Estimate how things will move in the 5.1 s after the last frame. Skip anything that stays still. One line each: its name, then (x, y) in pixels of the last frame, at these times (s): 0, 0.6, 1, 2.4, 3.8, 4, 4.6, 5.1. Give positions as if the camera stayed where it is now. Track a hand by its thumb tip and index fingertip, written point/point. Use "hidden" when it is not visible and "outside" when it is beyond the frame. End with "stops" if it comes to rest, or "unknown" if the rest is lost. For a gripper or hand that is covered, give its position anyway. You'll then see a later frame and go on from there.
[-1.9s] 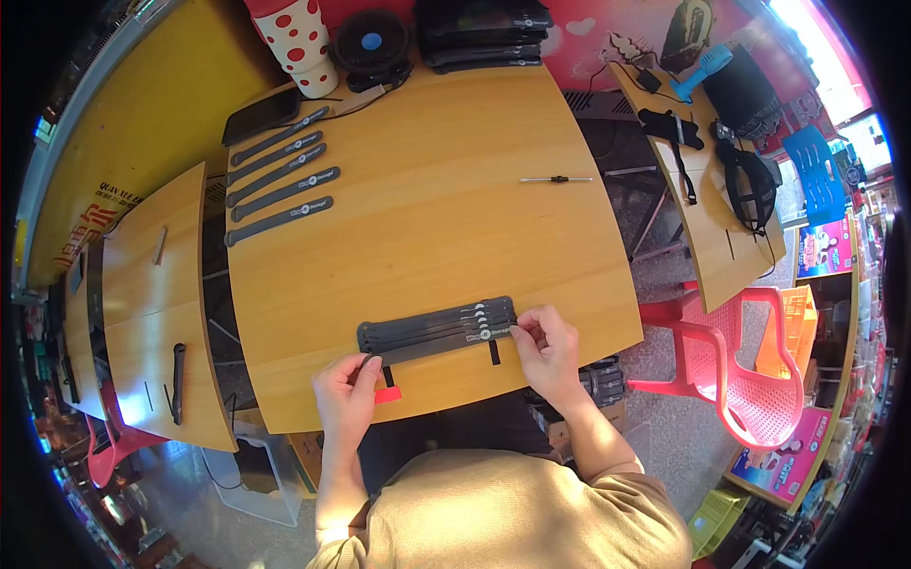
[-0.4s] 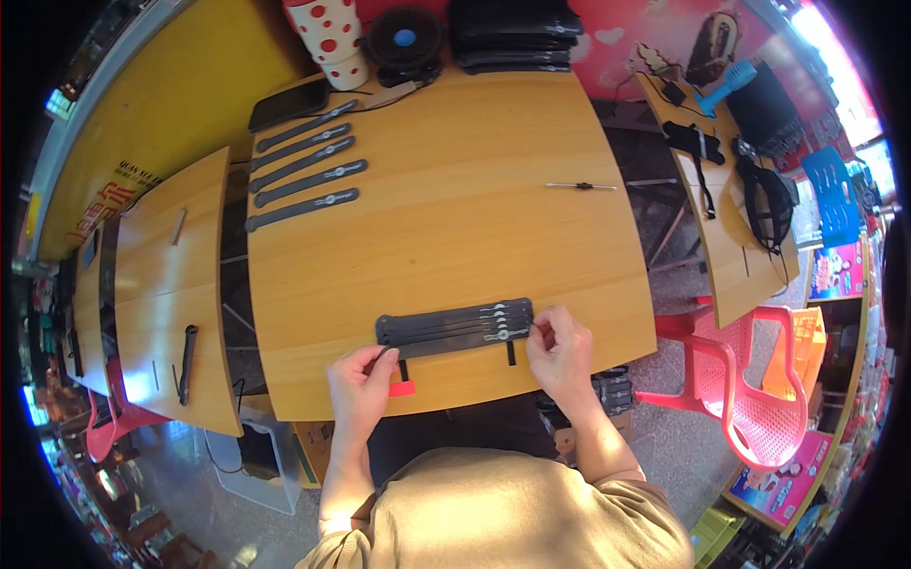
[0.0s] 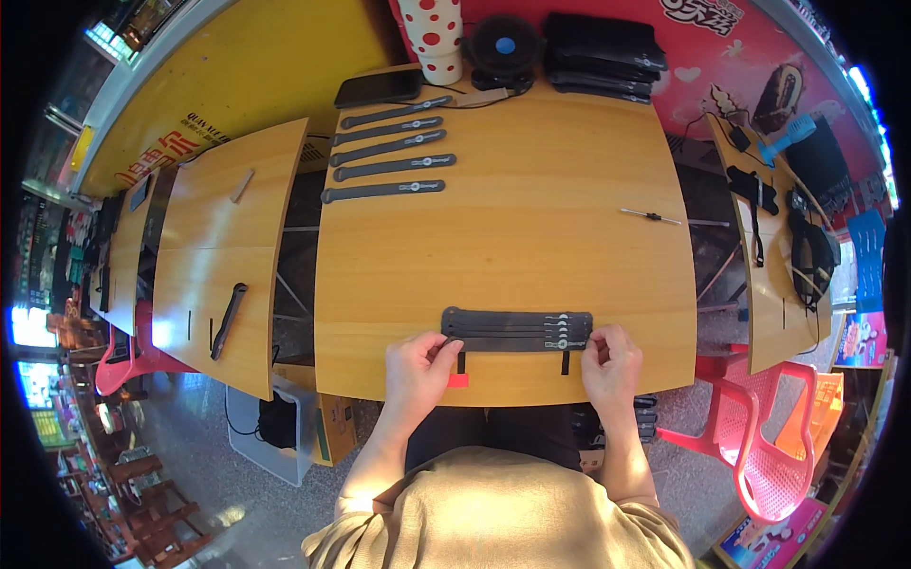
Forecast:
gray cable tie strap with white logo: (384, 189) (384, 189) (384, 189) (384, 189) (384, 189) (384, 189) (376, 194) (391, 247)
left hand: (455, 342)/(447, 349) (444, 342)/(437, 348) (447, 339)/(437, 345) (530, 396)/(515, 344) (510, 398)/(493, 341) (491, 382)/(481, 329) (402, 215)/(399, 189) (384, 254)/(373, 255)
right hand: (594, 342)/(596, 339) (595, 343)/(596, 338) (596, 341)/(597, 337) (595, 331)/(598, 332) (505, 378)/(527, 335) (523, 365)/(549, 323) (580, 347)/(603, 326) (581, 348)/(603, 333)

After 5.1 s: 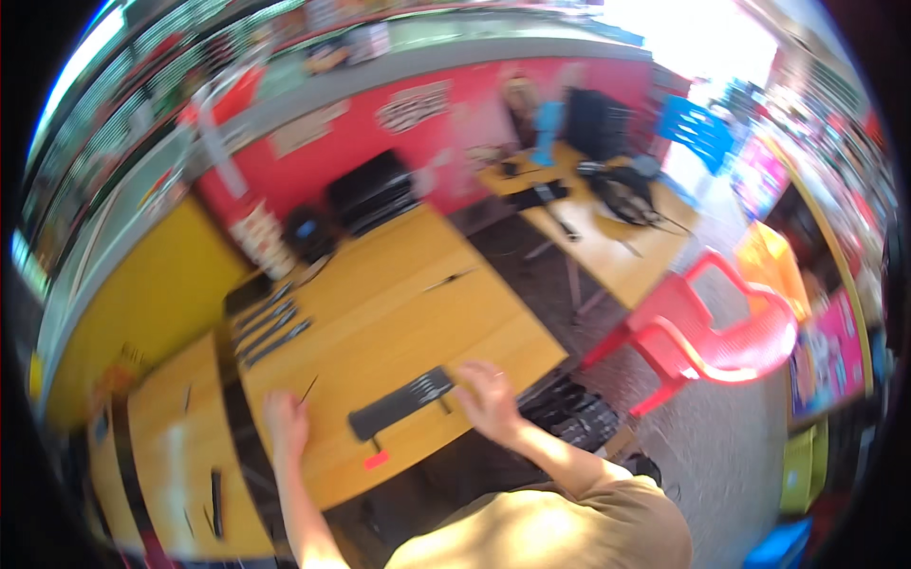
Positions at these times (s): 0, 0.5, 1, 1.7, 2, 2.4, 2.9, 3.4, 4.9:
gray cable tie strap with white logo: (303, 397) (408, 458) (410, 427) (411, 414) stops
left hand: (303, 406)/(296, 409) (384, 481)/(382, 475) (377, 457)/(380, 455) (373, 448)/(374, 448) (372, 449)/(373, 449) (370, 449)/(372, 448) (371, 449)/(373, 449) (371, 450)/(373, 450) (378, 439)/(374, 451)
right hand: (456, 392)/(461, 372) (436, 449)/(436, 443) (471, 402)/(469, 402) (471, 395)/(466, 388) (471, 394)/(464, 387) (469, 395)/(465, 388) (470, 392)/(464, 387) stops

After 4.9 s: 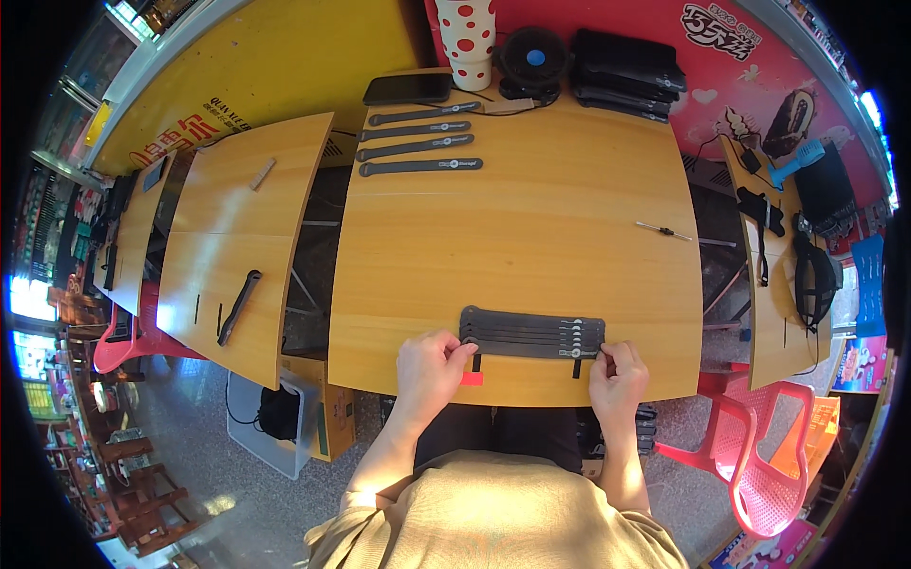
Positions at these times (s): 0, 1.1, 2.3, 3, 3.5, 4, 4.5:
gray cable tie strap with white logo: (420, 166) (420, 166) (546, 402) (529, 358) stops
left hand: (474, 345)/(458, 353) (436, 311)/(434, 300) (493, 408)/(497, 400) (464, 355)/(463, 362) stops
right hand: (606, 355)/(605, 349) (616, 349)/(619, 347) (595, 405)/(600, 402) (596, 362)/(604, 361) stops

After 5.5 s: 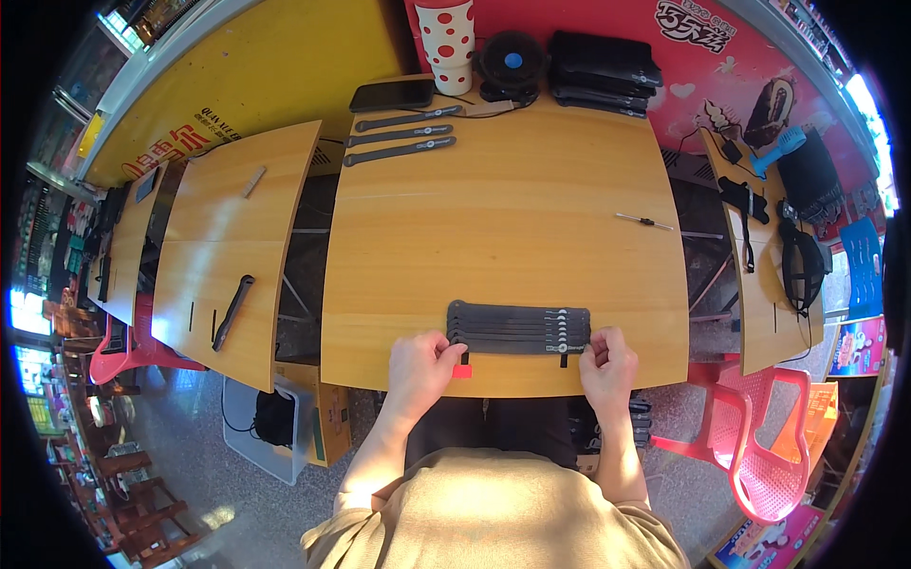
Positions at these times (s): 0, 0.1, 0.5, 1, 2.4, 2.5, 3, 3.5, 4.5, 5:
gray cable tie strap with white logo: (399, 149) (399, 149) (399, 149) (399, 149) (545, 417) (532, 415) (522, 368) (520, 357) stops
left hand: (463, 346)/(447, 355) (462, 345)/(446, 355) (462, 346)/(444, 357) (453, 344)/(435, 353) (520, 423)/(529, 411) (509, 422)/(512, 412) (455, 369)/(458, 376) (448, 358)/(449, 366) unknown
right hand: (592, 348)/(595, 342) (593, 348)/(595, 342) (592, 350)/(596, 342) (585, 346)/(585, 341) (563, 414)/(564, 407) (574, 411)/(578, 408) (590, 374)/(590, 363) (585, 359)/(592, 344) stops

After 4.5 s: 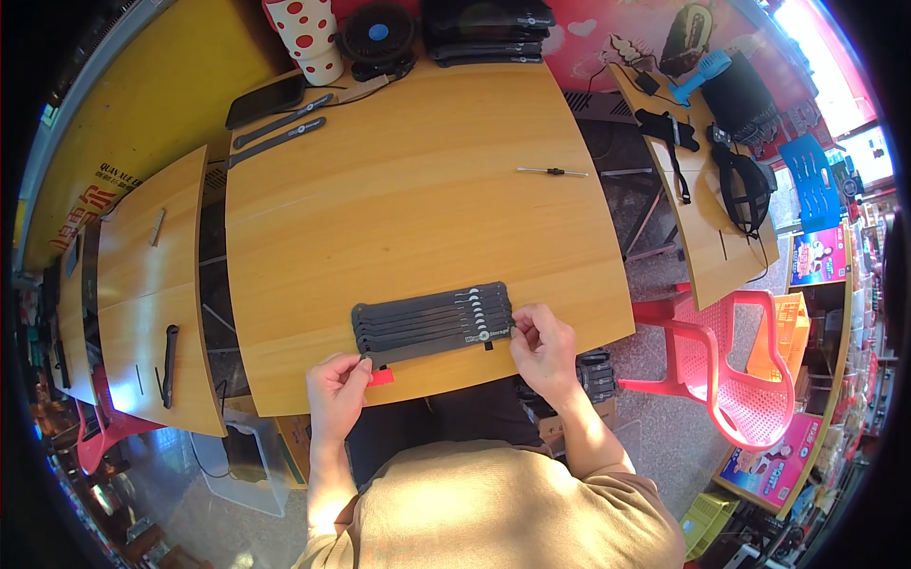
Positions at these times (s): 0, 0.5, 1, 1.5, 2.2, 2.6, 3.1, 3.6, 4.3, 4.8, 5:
gray cable tie strap with white logo: (276, 139) (276, 139) (276, 139) (276, 139) (276, 139) (273, 146) (290, 234) (301, 260) (467, 416) (405, 383) (406, 378)
gray cable tie strap with white logo: (282, 121) (282, 121) (282, 121) (282, 121) (282, 121) (280, 125) (297, 210) (287, 245) (367, 392) (372, 371) (374, 368)
right hand: (517, 329)/(518, 318) (522, 327)/(522, 314) (524, 325)/(522, 316) (522, 322)/(519, 315) (534, 316)/(535, 310) (524, 311)/(524, 310) (516, 314)/(517, 311) (501, 324)/(506, 315) (497, 404)/(500, 403) (446, 395)/(438, 380) (415, 409)/(399, 387)

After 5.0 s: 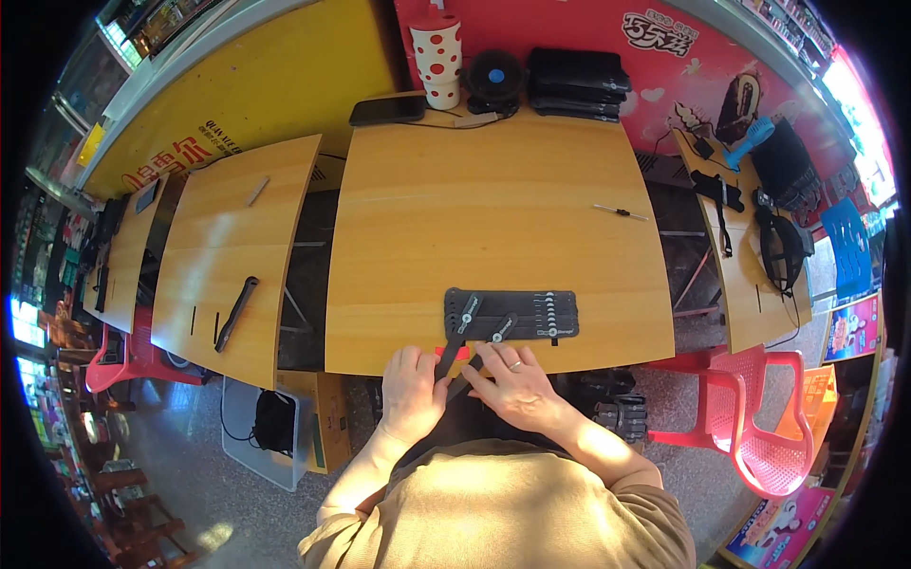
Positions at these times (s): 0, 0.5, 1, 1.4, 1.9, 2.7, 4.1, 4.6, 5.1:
gray cable tie strap with white logo: (477, 361) (452, 370) (469, 364) (485, 345) (485, 345) (477, 354) (589, 365) (357, 280) (423, 286)
gray cable tie strap with white logo: (453, 346) (447, 345) (456, 343) (468, 353) (550, 316) (583, 340) (660, 320) (636, 363) (494, 415)
left hand: (448, 381)/(438, 363) (427, 365)/(420, 366) (463, 367)/(461, 374) (451, 337)/(449, 330) (449, 339)/(449, 334) (457, 358)/(456, 353) (548, 382)/(547, 379) (310, 311)/(315, 309) (496, 429)/(491, 410)
right hand: (476, 393)/(469, 368) (476, 376)/(488, 323) (480, 375)/(477, 327) (473, 347)/(476, 339) (575, 311)/(575, 311) (588, 347)/(582, 317) (664, 318)/(665, 312) (643, 360)/(649, 342) (521, 401)/(517, 396)

